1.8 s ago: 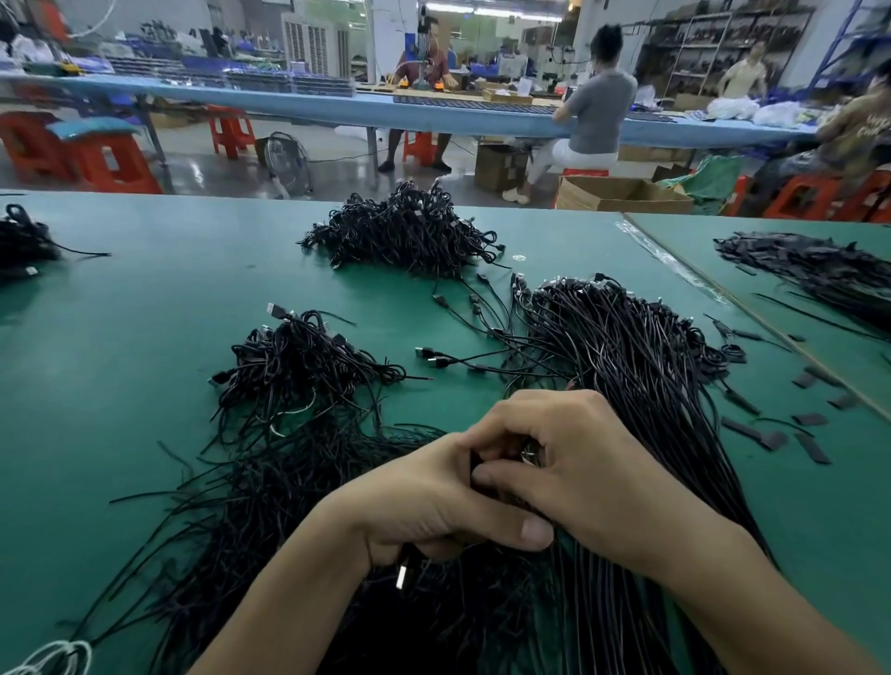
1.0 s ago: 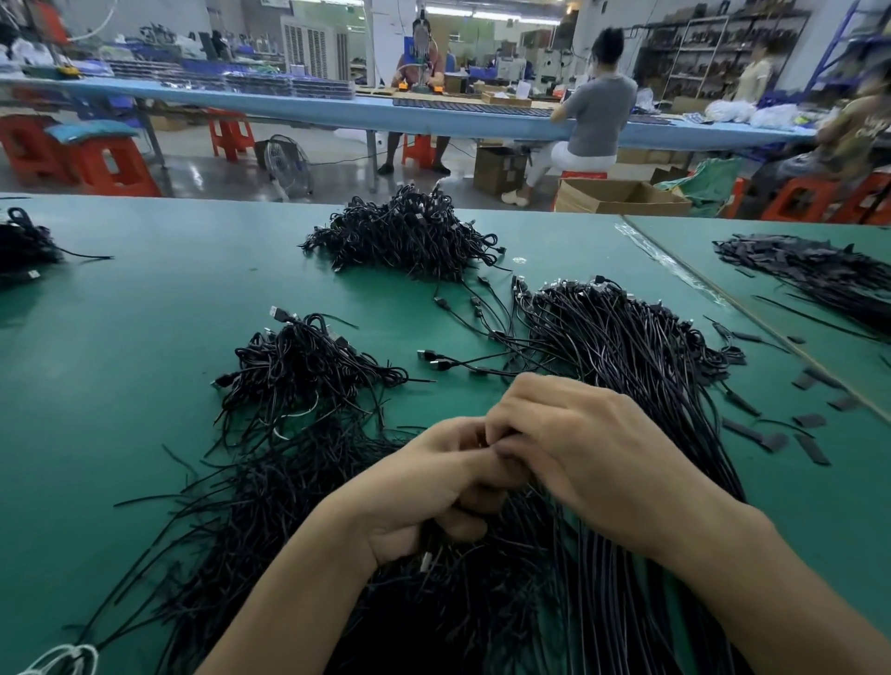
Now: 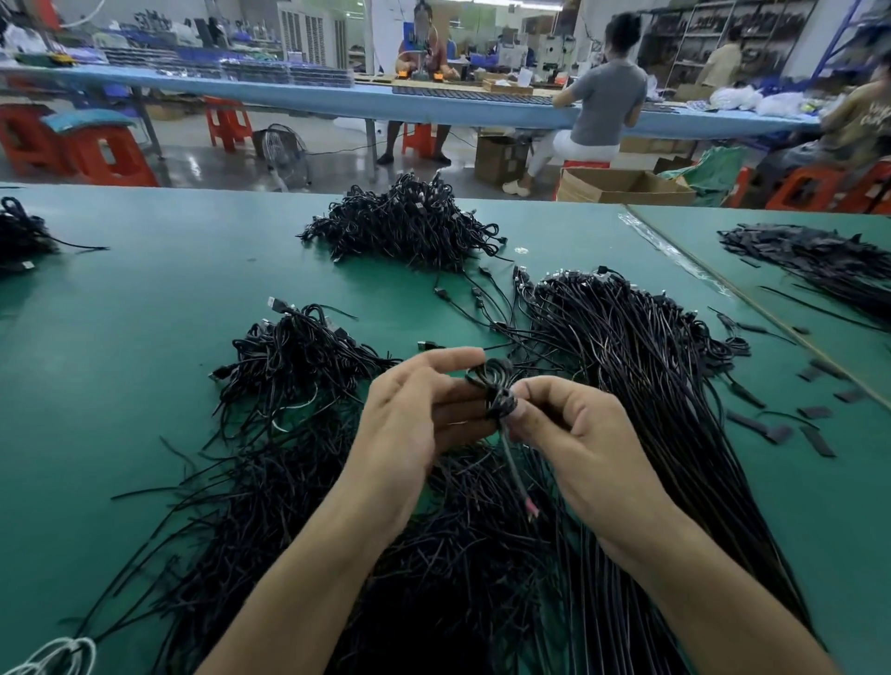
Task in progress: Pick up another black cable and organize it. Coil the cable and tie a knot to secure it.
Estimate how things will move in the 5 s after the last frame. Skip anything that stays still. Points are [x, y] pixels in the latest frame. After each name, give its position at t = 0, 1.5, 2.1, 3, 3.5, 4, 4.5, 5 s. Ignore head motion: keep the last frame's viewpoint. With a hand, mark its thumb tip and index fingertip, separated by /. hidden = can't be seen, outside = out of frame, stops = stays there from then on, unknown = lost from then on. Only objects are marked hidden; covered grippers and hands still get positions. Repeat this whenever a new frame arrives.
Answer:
black USB cable: [498, 397] [493, 462] [469, 390] [393, 341] [312, 333] hidden hidden hidden
black USB cable: hidden hidden hidden hidden hidden [468, 387] [484, 353] [460, 403]
left hand: [447, 378]/[485, 360] [528, 415]/[479, 415] [476, 394]/[445, 367] [389, 364]/[377, 348] [342, 355]/[327, 319] [485, 411]/[505, 379] [428, 341]/[363, 372] [489, 432]/[448, 446]
right hand: [496, 400]/[495, 416] [498, 410]/[489, 418] [473, 400]/[474, 406] [520, 416]/[518, 425] [496, 402]/[519, 409] [454, 387]/[458, 409] [571, 367]/[582, 393] [473, 442]/[477, 327]

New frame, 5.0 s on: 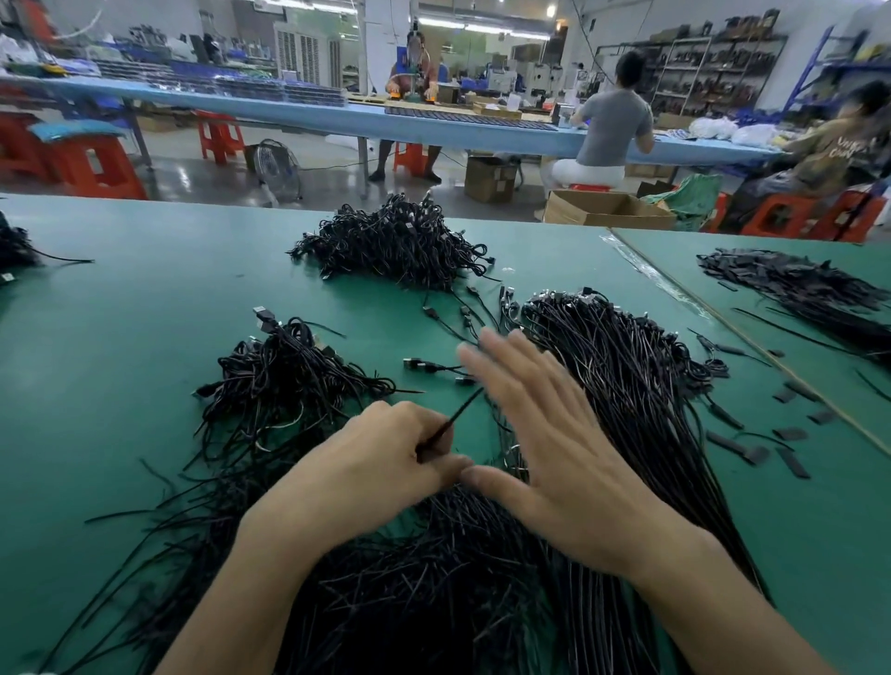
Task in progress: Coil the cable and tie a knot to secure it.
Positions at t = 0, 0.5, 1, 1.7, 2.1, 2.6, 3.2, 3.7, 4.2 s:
black USB cable: [445, 425] [535, 387] [411, 453] [408, 433] [478, 449] [401, 416] [463, 470] [468, 493] [408, 401]
left hand: [474, 454]/[432, 469] [522, 458]/[474, 550] [373, 319]/[435, 340] [415, 328]/[476, 380] [486, 389]/[493, 471] [388, 319]/[439, 360] [503, 394]/[467, 500] [480, 400]/[482, 468] [410, 346]/[426, 426]
right hand: [458, 465]/[462, 351] [573, 356]/[554, 377] [457, 481]/[470, 515] [447, 434]/[457, 485] [478, 428]/[502, 437] [442, 444]/[445, 482] [488, 440]/[507, 435] [475, 439]/[493, 433] [467, 564]/[488, 539]

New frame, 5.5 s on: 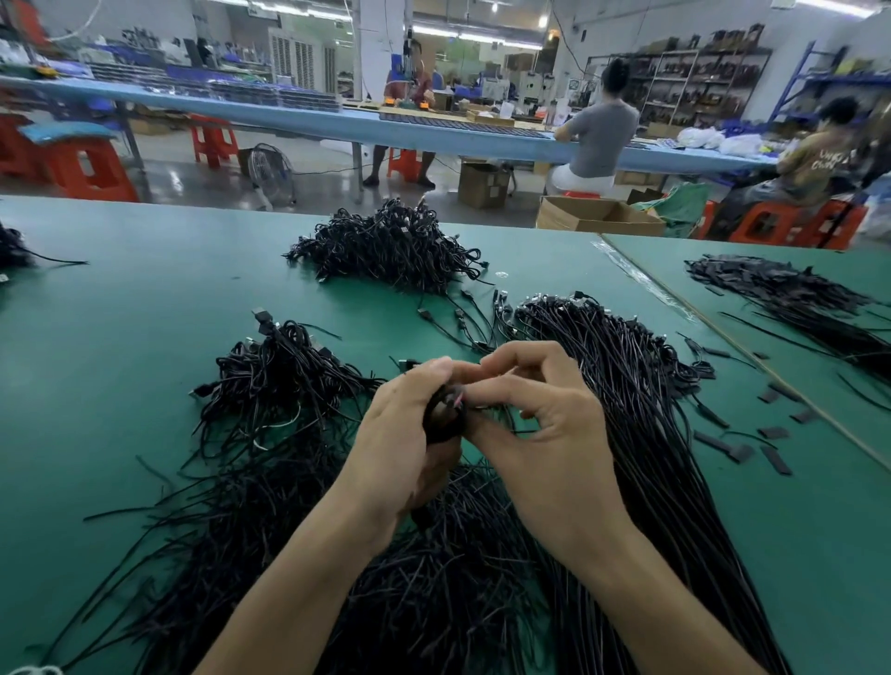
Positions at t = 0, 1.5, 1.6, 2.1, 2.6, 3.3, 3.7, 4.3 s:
black USB cable: [443, 415] [446, 468] [457, 473] [409, 559] [404, 563] [492, 387] [472, 406] [522, 428]
black twist tie: [480, 406] [457, 424] hidden hidden hidden hidden hidden hidden
left hand: [445, 357]/[494, 383] [473, 368]/[459, 460] [515, 416]/[474, 466] [510, 509]/[488, 503] [491, 495]/[472, 502] [504, 413]/[499, 382] [450, 407]/[485, 354] [531, 447]/[515, 431]
right hand: [446, 415]/[444, 389] [463, 443]/[458, 446] [470, 444]/[469, 447] [472, 474]/[459, 480] [493, 478]/[462, 476] [500, 382]/[518, 376] [476, 429]/[497, 422] [512, 396]/[554, 402]

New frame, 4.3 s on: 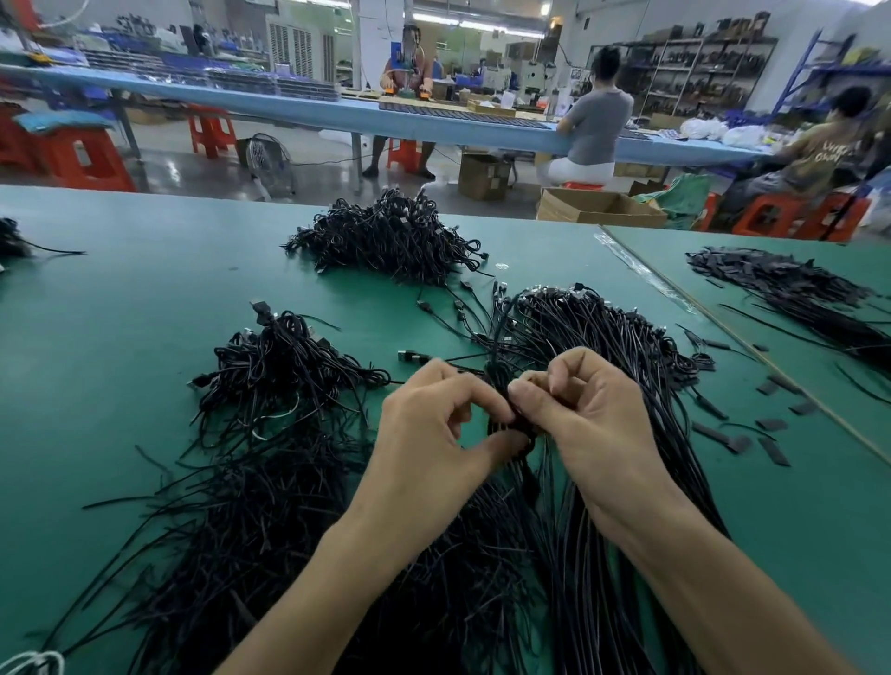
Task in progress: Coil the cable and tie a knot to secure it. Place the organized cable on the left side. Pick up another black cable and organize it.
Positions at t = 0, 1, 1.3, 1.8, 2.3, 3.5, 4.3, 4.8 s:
black USB cable: [519, 420] [496, 395] [475, 405] [499, 424] [284, 344] hidden hidden hidden
black USB cable: hidden hidden hidden hidden hidden [502, 348] [462, 470] [412, 422]
left hand: [529, 439]/[513, 423] [519, 432]/[483, 418] [461, 389]/[480, 400] [504, 461]/[490, 425] [285, 357]/[268, 329] [448, 388]/[432, 449] [485, 389]/[506, 455] [388, 331]/[445, 329]
right hand: [510, 387]/[552, 394] [508, 391]/[558, 401] [497, 410]/[537, 412] [488, 457]/[521, 449] [518, 427]/[505, 394] [570, 312]/[552, 323] [480, 399]/[488, 412] [428, 456]/[449, 483]

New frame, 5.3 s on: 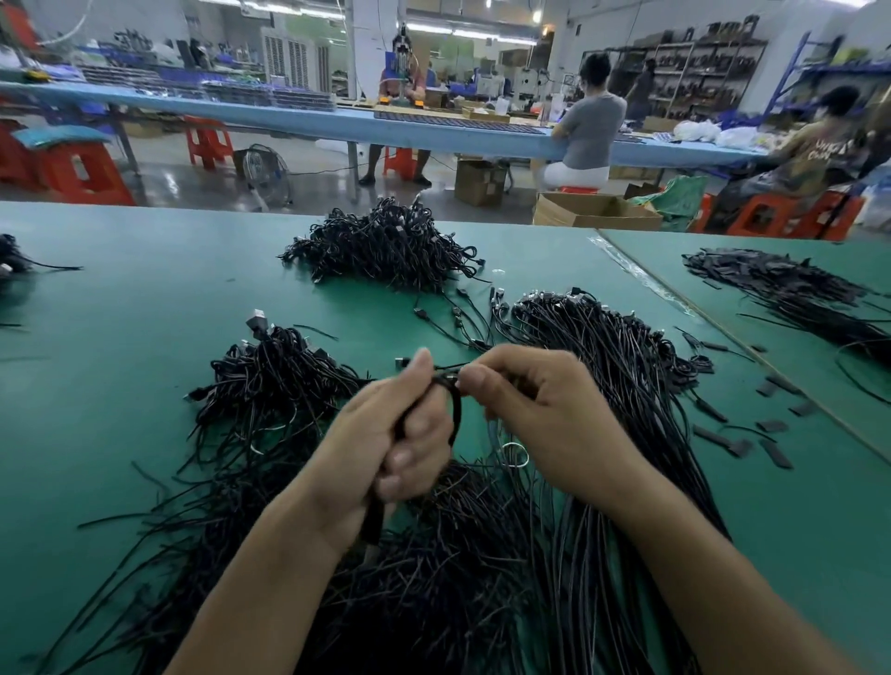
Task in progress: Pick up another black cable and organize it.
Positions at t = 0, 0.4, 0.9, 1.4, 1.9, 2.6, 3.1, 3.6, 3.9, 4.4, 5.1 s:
black USB cable: [425, 418] [423, 367] [425, 477] [441, 456] [395, 382] [427, 404] [468, 433] [425, 400] [437, 410] [432, 402] [410, 537]
black twist tie: hidden hidden hidden hidden hidden [484, 364] [505, 340] [454, 382] [460, 354] [402, 402] hidden
left hand: [428, 350]/[424, 432] [450, 366]/[475, 364] [476, 387]/[439, 475] [462, 386]/[521, 450] [378, 339]/[430, 386] [426, 361]/[455, 423] [472, 395]/[476, 384] [409, 332]/[482, 353] [434, 351]/[453, 314] [405, 340]/[484, 366] [469, 421]/[454, 466]
right hand: [461, 373]/[454, 395] [422, 467]/[418, 494] [468, 435]/[481, 428] [443, 411]/[456, 409] [455, 505]/[459, 504] [482, 372]/[487, 380] [513, 338]/[513, 346] [461, 406]/[467, 402] [477, 381]/[473, 381] [453, 422]/[443, 405] [470, 467]/[454, 466]

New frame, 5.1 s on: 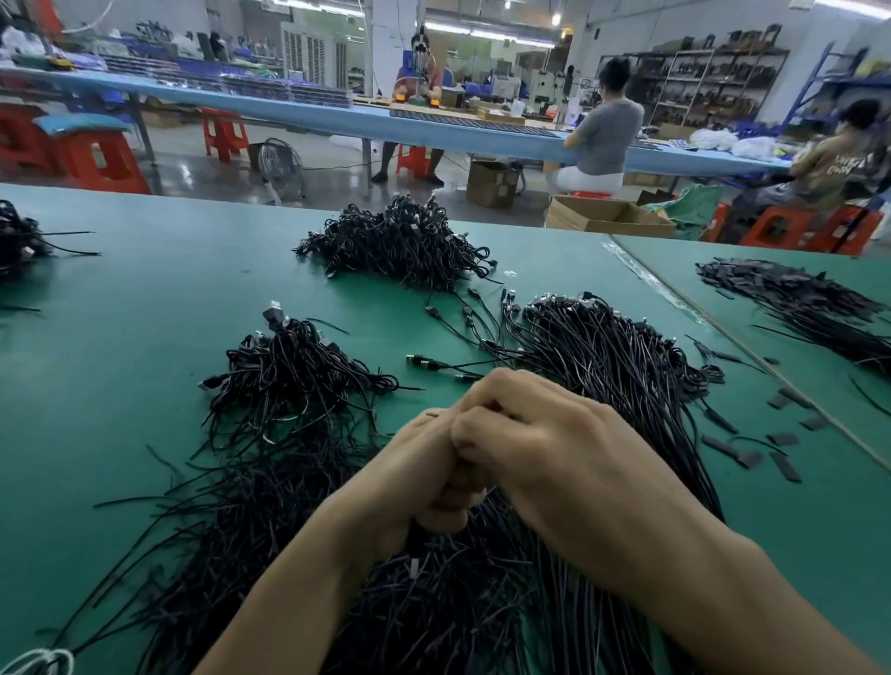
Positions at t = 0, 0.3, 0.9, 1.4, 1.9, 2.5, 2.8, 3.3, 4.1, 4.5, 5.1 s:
black USB cable: [422, 532] [415, 539] [490, 481] [421, 557] [468, 438] [499, 375] [493, 384] [510, 393] [527, 452] [504, 400] [510, 399]
left hand: [482, 420]/[468, 463] [544, 454]/[511, 477] [511, 534]/[514, 512] [516, 534]/[517, 502] [494, 421]/[537, 409] [501, 383]/[500, 384] [467, 363]/[503, 348] [531, 414]/[487, 383] [542, 415]/[504, 398] [519, 418]/[494, 413] [522, 428]/[500, 349]
right hand: [484, 465]/[468, 463] [489, 437]/[496, 450] [475, 478]/[451, 453] [481, 477]/[469, 476] [503, 411]/[509, 413] [508, 374]/[536, 380] [500, 415]/[529, 415] [520, 385]/[570, 393] [513, 424]/[554, 417] [523, 408]/[567, 409] [515, 437]/[546, 435]

